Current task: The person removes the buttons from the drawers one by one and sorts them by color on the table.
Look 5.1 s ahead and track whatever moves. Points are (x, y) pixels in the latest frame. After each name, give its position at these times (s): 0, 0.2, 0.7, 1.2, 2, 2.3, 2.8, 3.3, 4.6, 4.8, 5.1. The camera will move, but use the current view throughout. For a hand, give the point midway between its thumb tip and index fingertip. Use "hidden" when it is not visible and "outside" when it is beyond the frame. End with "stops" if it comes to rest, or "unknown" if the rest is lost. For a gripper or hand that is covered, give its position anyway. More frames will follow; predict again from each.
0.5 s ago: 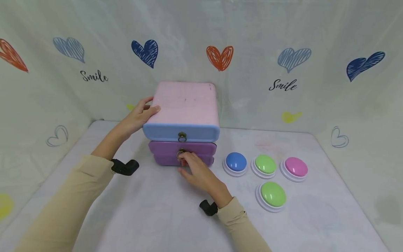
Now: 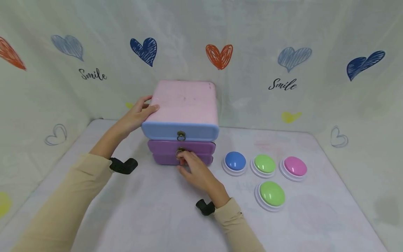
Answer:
blue drawer with ring pull: (180, 132) (180, 132) (180, 132) (180, 132) (180, 132) (180, 132) (179, 137) (178, 143) (176, 155) stops
right hand: (175, 165) (175, 163) (175, 162) (178, 159) (178, 151) (178, 151) (175, 156) (175, 165) (173, 189) (173, 192) (172, 196)

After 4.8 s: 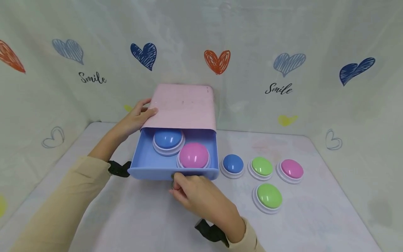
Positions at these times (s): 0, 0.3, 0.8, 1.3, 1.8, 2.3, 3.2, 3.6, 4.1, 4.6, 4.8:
pink button with white base: (193, 157) (193, 157) (193, 157) (193, 157) (193, 157) (193, 157) (192, 170) (192, 169) (191, 171) (192, 169) (193, 164)
right hand: (172, 193) (171, 197) (170, 201) (169, 210) (177, 204) (194, 171) (186, 175) (185, 169) (186, 176) (187, 170) (190, 164)

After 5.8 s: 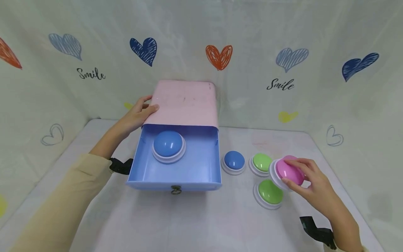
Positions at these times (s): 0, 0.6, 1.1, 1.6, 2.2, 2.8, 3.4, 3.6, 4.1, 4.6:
pink button with white base: (288, 174) (299, 189) (302, 194) stops
right hand: (285, 174) (295, 187) (299, 192) (297, 192) (299, 190) (264, 163) (211, 153) (195, 153) (176, 154) (165, 155)

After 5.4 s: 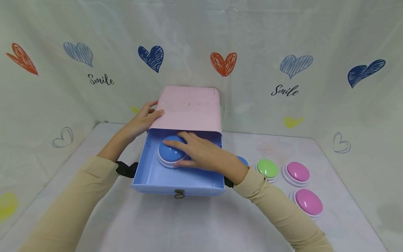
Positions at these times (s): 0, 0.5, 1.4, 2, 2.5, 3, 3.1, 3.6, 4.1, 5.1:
blue button with white base: (173, 151) (177, 152) (224, 152) (252, 176) (242, 189) (239, 191) stops
right hand: (166, 157) (171, 157) (223, 156) (250, 176) (238, 190) (235, 192) (235, 193) (235, 195) (235, 196) (228, 204)

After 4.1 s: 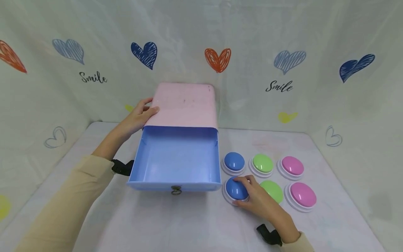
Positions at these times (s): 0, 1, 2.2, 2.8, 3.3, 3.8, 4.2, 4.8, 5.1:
blue drawer with ring pull: (176, 162) (176, 162) (176, 162) (175, 162) (177, 157) (178, 150) (178, 148) (178, 144) (178, 142)
right hand: (232, 192) (225, 200) (173, 212) (171, 208) (170, 194) (171, 179) (172, 175) (170, 169) (171, 164)

